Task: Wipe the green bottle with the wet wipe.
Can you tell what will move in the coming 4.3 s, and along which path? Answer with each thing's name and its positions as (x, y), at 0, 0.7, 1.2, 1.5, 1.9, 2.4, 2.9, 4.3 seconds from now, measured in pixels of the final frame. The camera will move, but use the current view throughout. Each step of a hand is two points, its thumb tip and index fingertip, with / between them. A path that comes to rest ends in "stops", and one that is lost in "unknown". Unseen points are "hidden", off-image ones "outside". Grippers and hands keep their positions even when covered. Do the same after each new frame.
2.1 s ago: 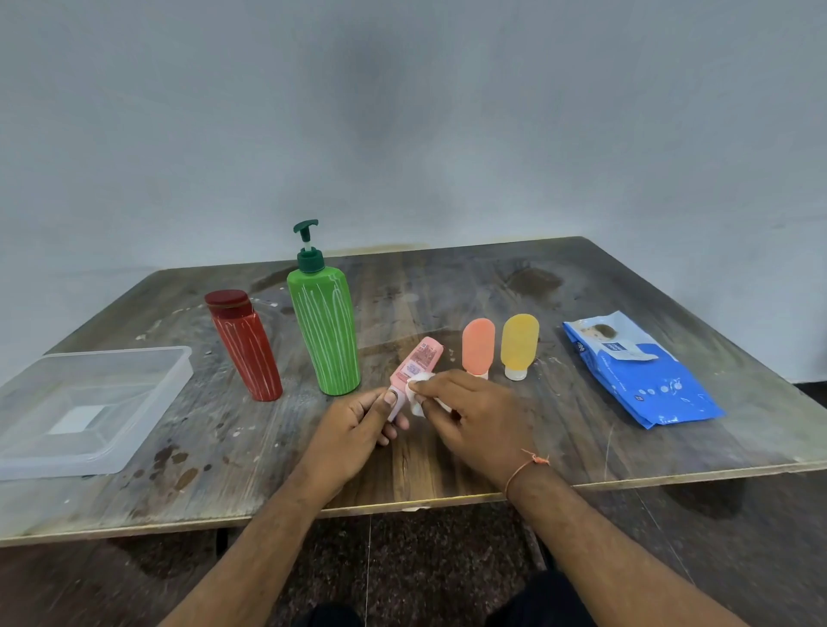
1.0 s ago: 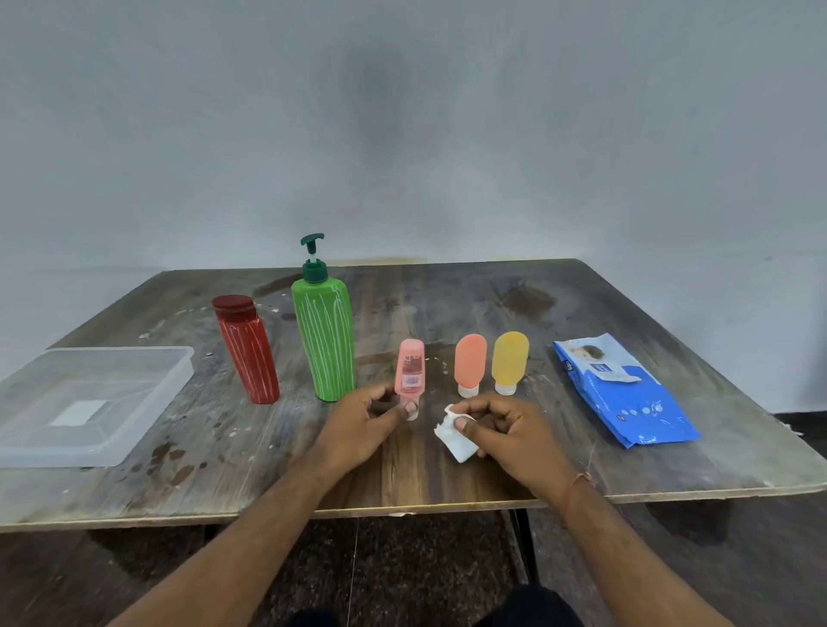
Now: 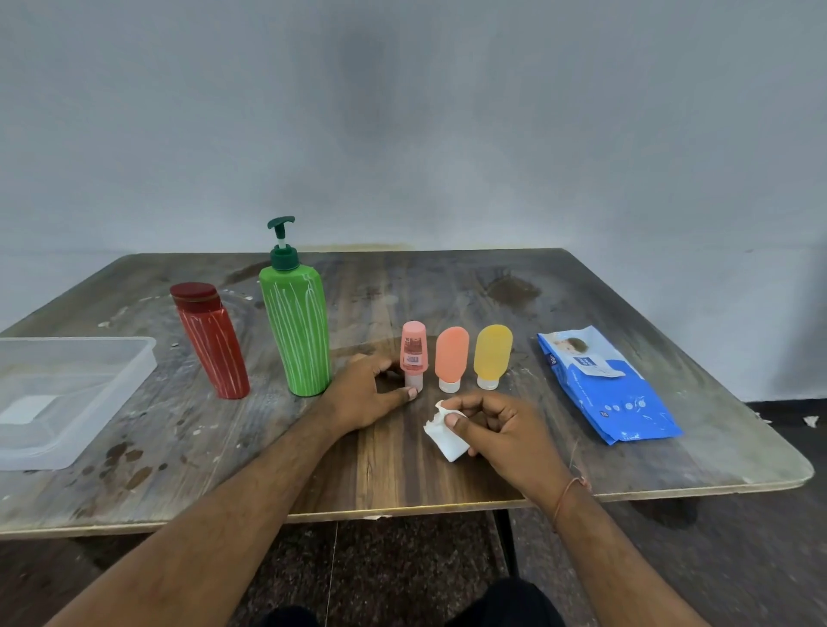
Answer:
white wet wipe: (447, 433) (445, 435) (445, 432) (444, 434) (442, 433) (439, 426) (407, 404) (395, 416)
green pump bottle: (297, 323) (297, 323) (300, 329) (302, 331) (323, 331) (320, 333) (346, 350) (346, 350)
left hand: (416, 390)/(411, 370) (305, 362)/(264, 326) (262, 351)/(297, 347) (256, 335)/(305, 331) (286, 328)/(335, 327) (273, 318)/(349, 328) (304, 331)/(386, 347) (307, 331)/(387, 350)
right hand: (451, 419)/(445, 405) (452, 420)/(444, 407) (451, 417)/(444, 406) (451, 418)/(444, 406) (448, 418)/(442, 406) (449, 410)/(445, 393) (410, 396)/(406, 388) (389, 414)/(383, 407)

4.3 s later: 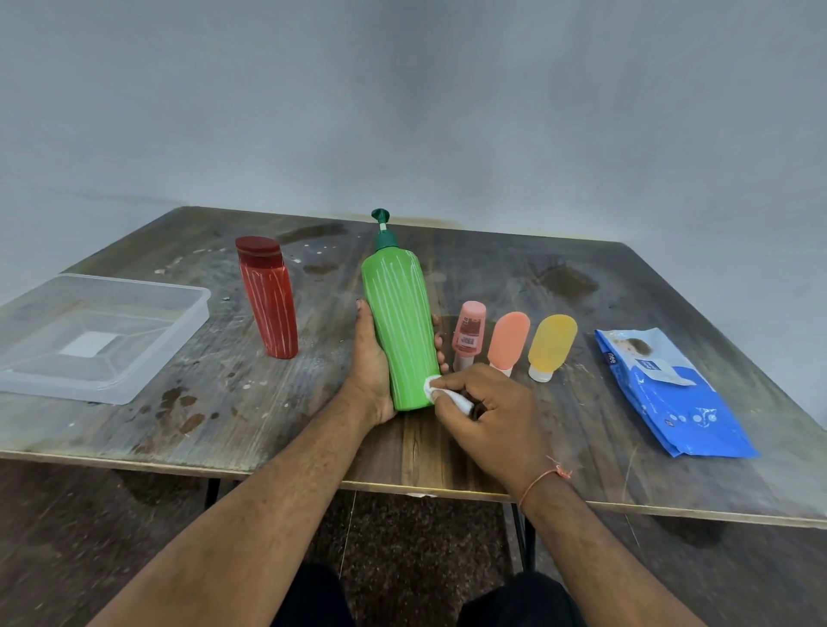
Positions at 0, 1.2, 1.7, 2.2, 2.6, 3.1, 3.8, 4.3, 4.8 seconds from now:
white wet wipe: (448, 397) (453, 405) (445, 402) (443, 417) (445, 412) (437, 404) (442, 391) (439, 390) (436, 396)
green pump bottle: (401, 323) (411, 326) (414, 325) (414, 325) (419, 324) (421, 324) (425, 326) (425, 326) (431, 328)
left hand: (365, 299)/(443, 329) (376, 302)/(446, 331) (385, 303)/(441, 333) (385, 300)/(442, 335) (393, 303)/(443, 336) (397, 307)/(439, 332) (407, 303)/(441, 328) (400, 307)/(444, 332) (409, 309)/(456, 337)
right hand: (442, 394)/(437, 386) (444, 398)/(442, 393) (438, 400)/(433, 394) (435, 408)/(432, 406) (437, 400)/(434, 398) (429, 397)/(422, 390) (438, 388)/(432, 378) (437, 390)/(436, 372) (432, 394)/(429, 386)

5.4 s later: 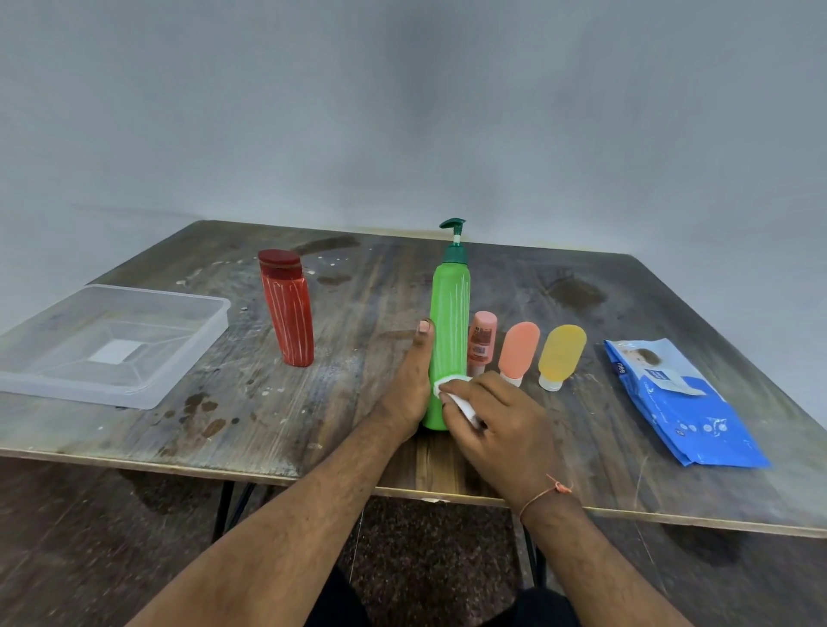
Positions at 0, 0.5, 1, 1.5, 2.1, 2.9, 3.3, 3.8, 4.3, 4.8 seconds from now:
white wet wipe: (456, 398) (455, 384) (453, 392) (456, 398) (473, 386) (475, 388) (479, 387) (472, 403) (467, 381) (452, 384)
green pump bottle: (450, 337) (452, 338) (450, 340) (436, 337) stops
left hand: (423, 325)/(468, 341) (427, 324)/(474, 345) (421, 326)/(469, 349) (406, 322)/(462, 340) (405, 322)/(457, 339) (404, 320)/(452, 337) (407, 323)/(453, 339) stops
right hand: (454, 392)/(451, 384) (453, 385)/(448, 373) (446, 391)/(441, 379) (451, 391)/(445, 383) (466, 375)/(461, 365) (467, 375)/(462, 367) (473, 371)/(468, 362) (464, 386)/(462, 380) (463, 383)/(469, 365) (451, 379)/(450, 373)

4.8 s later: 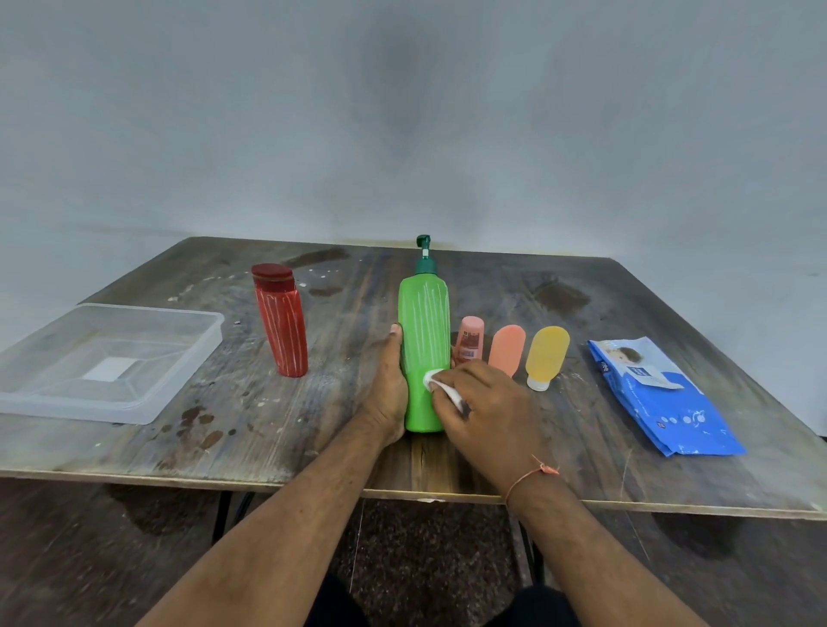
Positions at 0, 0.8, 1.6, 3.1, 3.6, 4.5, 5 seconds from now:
white wet wipe: (443, 387) (426, 385) (436, 383) (444, 363) (435, 368) (455, 357) (448, 367)
right hand: (441, 382)/(441, 377) (424, 386)/(418, 380) (433, 376)/(429, 372) (441, 357)/(439, 351) (431, 366)/(428, 359) (450, 348)/(446, 343) (446, 362)/(441, 354)

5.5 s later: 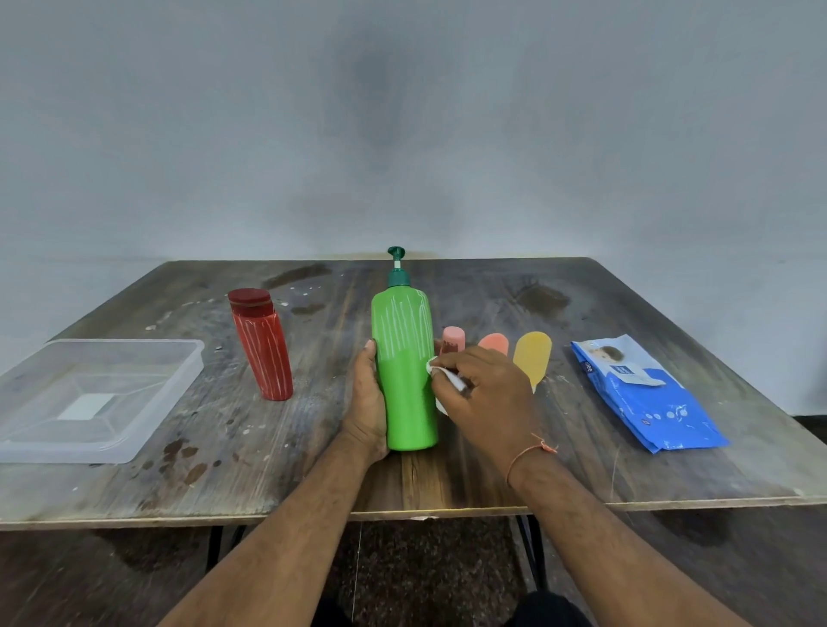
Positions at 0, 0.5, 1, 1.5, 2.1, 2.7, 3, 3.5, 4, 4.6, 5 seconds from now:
white wet wipe: (445, 379) (435, 379) (445, 380) (438, 375) (450, 372) (448, 369) (454, 372) (438, 370) (442, 369) (427, 376) (428, 370)
right hand: (443, 369)/(438, 361) (434, 375)/(427, 365) (444, 370)/(438, 359) (433, 373)/(427, 364) (445, 362)/(441, 354) (442, 357)/(440, 354) (445, 358)/(442, 357) (431, 362)/(429, 359) (433, 358)/(434, 360) (418, 369)/(420, 369) (419, 360)/(420, 361)

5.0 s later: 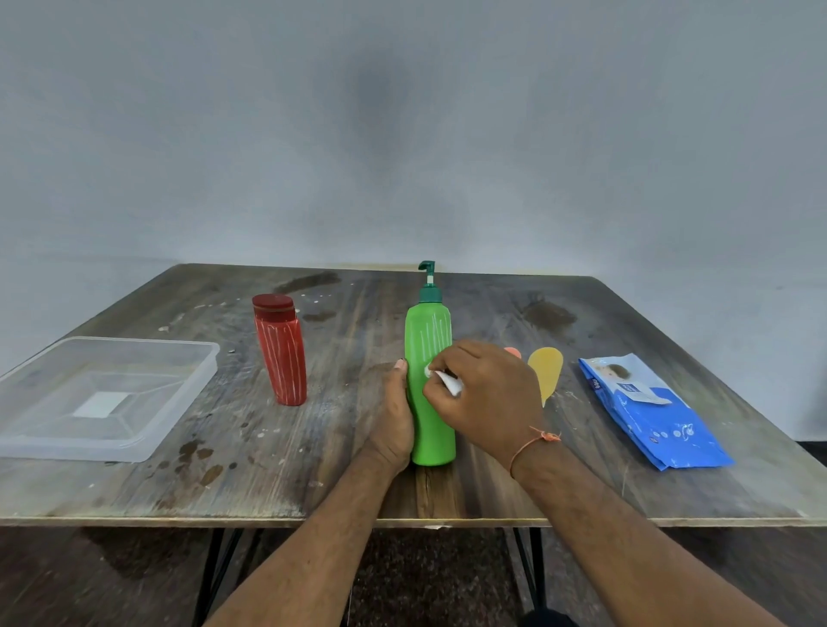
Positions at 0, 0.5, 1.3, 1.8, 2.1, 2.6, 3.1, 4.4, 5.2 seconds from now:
white wet wipe: (446, 380) (428, 389) (437, 374) (424, 366) (425, 363) (436, 360) (437, 354) (449, 359) (442, 366)
green pump bottle: (429, 376) (430, 373) (429, 374) (430, 375) (430, 375) (430, 375) (429, 376) (431, 378) (405, 387)
left hand: (399, 366)/(446, 369) (404, 366)/(446, 373) (401, 367)/(443, 371) (406, 370)/(442, 371) (402, 367)/(442, 370) (402, 365)/(444, 370) (403, 360)/(448, 365) (400, 361)/(454, 366) (372, 356)/(442, 390)
right hand: (437, 370)/(439, 371) (421, 380)/(423, 383) (431, 365)/(431, 365) (421, 363)/(416, 361) (421, 358)/(417, 355) (428, 352)/(428, 349) (430, 349)/(426, 346) (443, 352)/(439, 349) (437, 358)/(431, 352)

